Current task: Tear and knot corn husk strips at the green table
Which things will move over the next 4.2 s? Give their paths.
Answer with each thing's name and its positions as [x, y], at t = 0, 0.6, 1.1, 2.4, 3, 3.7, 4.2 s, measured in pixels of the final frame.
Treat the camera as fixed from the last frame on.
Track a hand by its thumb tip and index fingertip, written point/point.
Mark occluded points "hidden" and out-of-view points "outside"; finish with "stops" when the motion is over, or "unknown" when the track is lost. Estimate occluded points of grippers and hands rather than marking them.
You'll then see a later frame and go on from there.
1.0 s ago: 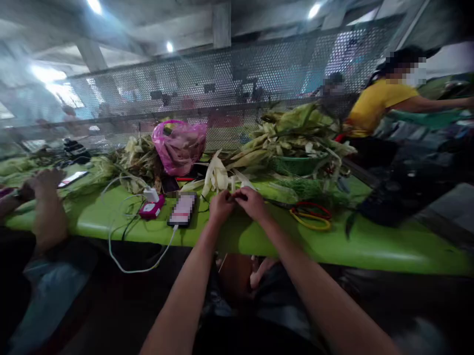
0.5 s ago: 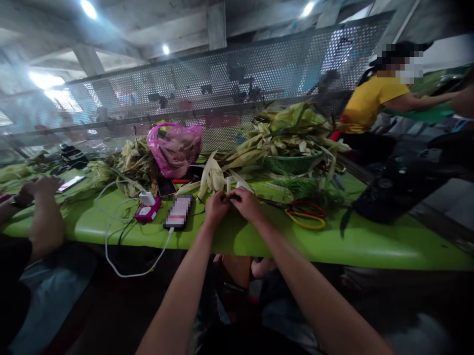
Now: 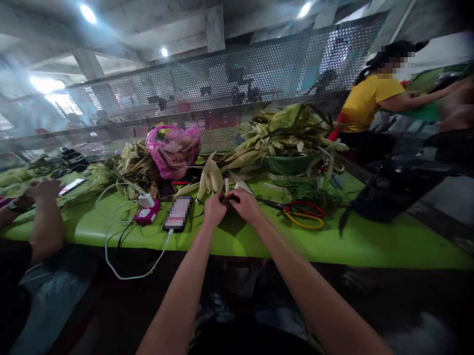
pale corn husk strip piece: [227, 193] [227, 193] [227, 194] [239, 193] [232, 200] [227, 196] [223, 197]
left hand: [227, 201]/[226, 201] [227, 202]/[226, 202] [227, 202]/[227, 203] [245, 206]/[235, 206] [241, 202]/[235, 204] [230, 197]/[226, 193] [227, 196]/[223, 195]
right hand: [232, 200]/[225, 198] [232, 201]/[225, 198] [232, 201]/[226, 199] [244, 202]/[237, 203] [240, 199]/[235, 194] [230, 207]/[230, 209] [234, 221]/[236, 224]

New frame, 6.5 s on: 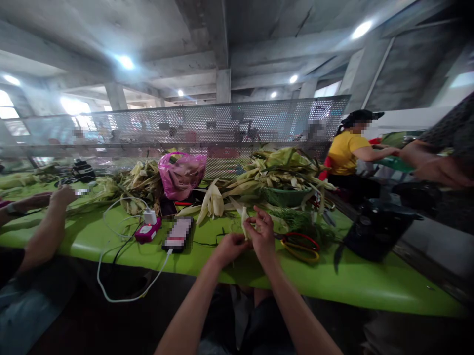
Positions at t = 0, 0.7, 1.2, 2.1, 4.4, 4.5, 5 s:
pale corn husk strip piece: [244, 227] [228, 226] [229, 229] [237, 231] [236, 230] [236, 231] [239, 228]
left hand: [251, 244]/[247, 245] [226, 219]/[232, 221] [227, 219]/[231, 223] [239, 231]/[239, 230] [234, 225]/[233, 229] [235, 225]/[234, 229] [241, 229]/[239, 229]
right hand: [247, 221]/[246, 222] [232, 235]/[232, 237] [238, 228]/[235, 223] [242, 224]/[240, 222] [240, 225]/[241, 227] [243, 223]/[242, 225] [242, 221]/[244, 215]

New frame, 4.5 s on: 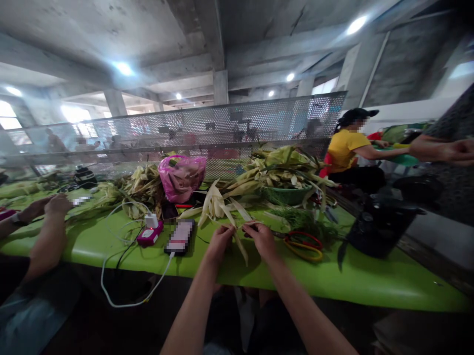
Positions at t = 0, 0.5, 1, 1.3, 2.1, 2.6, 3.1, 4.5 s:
pale corn husk strip piece: [238, 232] [240, 229] [239, 230] [242, 238] [233, 227] [230, 226] [227, 225] [236, 227]
left hand: [236, 226]/[235, 230] [242, 230]/[241, 230] [248, 236]/[245, 239] [242, 233]/[242, 233] [228, 223]/[232, 224] [227, 220]/[230, 222] [226, 221]/[228, 225] [236, 226]/[234, 227]
right hand: [244, 224]/[243, 226] [243, 222]/[245, 215] [239, 219]/[239, 222] [233, 226]/[233, 225] [239, 223]/[239, 228] [243, 221]/[244, 218] [231, 228]/[232, 232] [240, 222]/[241, 224]

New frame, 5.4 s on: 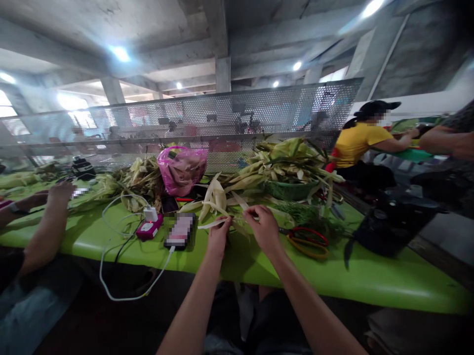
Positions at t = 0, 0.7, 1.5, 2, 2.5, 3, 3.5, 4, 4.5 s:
pale corn husk strip piece: [233, 220] [234, 221] [225, 228] [236, 223] [236, 221] [240, 220] [242, 223] stops
left hand: [232, 219]/[233, 220] [235, 220]/[234, 224] [237, 222]/[234, 224] [238, 222]/[235, 222] [235, 220]/[233, 222] [241, 222]/[238, 222] [248, 227]/[243, 224] [242, 227]/[240, 227] [247, 225]/[250, 225]
right hand: [243, 213]/[241, 213] [237, 212]/[237, 214] [226, 238]/[218, 223] [240, 222]/[241, 220] [241, 226]/[237, 220] [241, 224]/[242, 224] [245, 220]/[247, 226] [243, 226]/[241, 225] [246, 226]/[244, 222]

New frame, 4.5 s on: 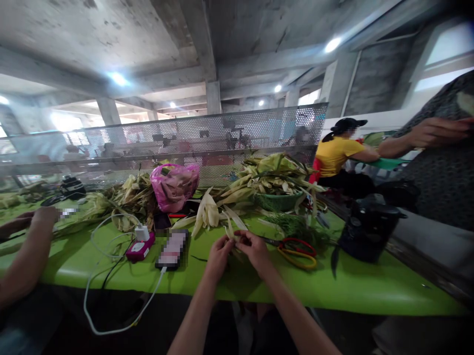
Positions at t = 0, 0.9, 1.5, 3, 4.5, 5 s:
pale corn husk strip piece: [233, 239] [236, 239] [234, 242] [232, 243] [238, 248] [238, 247]
right hand: [236, 240]/[234, 235] [243, 237]/[240, 235] [239, 242]/[235, 241] [240, 242]/[236, 245] [245, 243]/[241, 249] [244, 241]/[240, 246]

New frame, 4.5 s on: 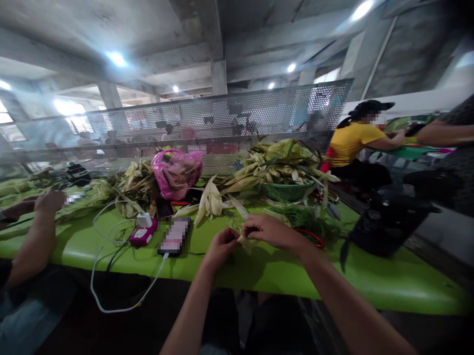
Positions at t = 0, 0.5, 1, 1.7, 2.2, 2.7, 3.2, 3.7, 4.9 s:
pale corn husk strip piece: [241, 239] [242, 238] [242, 238] [238, 235] [238, 232] [237, 233] [230, 226] [230, 227] [242, 231]
left hand: [245, 239]/[239, 239] [244, 240]/[239, 240] [241, 240]/[239, 239] [243, 244]/[240, 240] [241, 240]/[237, 238] [237, 236]/[235, 234] [232, 230]/[227, 224] [232, 229]/[236, 227] [254, 241]/[254, 241]
right hand: [249, 234]/[245, 240] [248, 232]/[244, 237] [250, 235]/[244, 236] [246, 236]/[237, 236] [244, 229]/[239, 225] [245, 230]/[237, 227] [233, 238]/[233, 238] [237, 239]/[236, 241] [242, 231]/[240, 226]

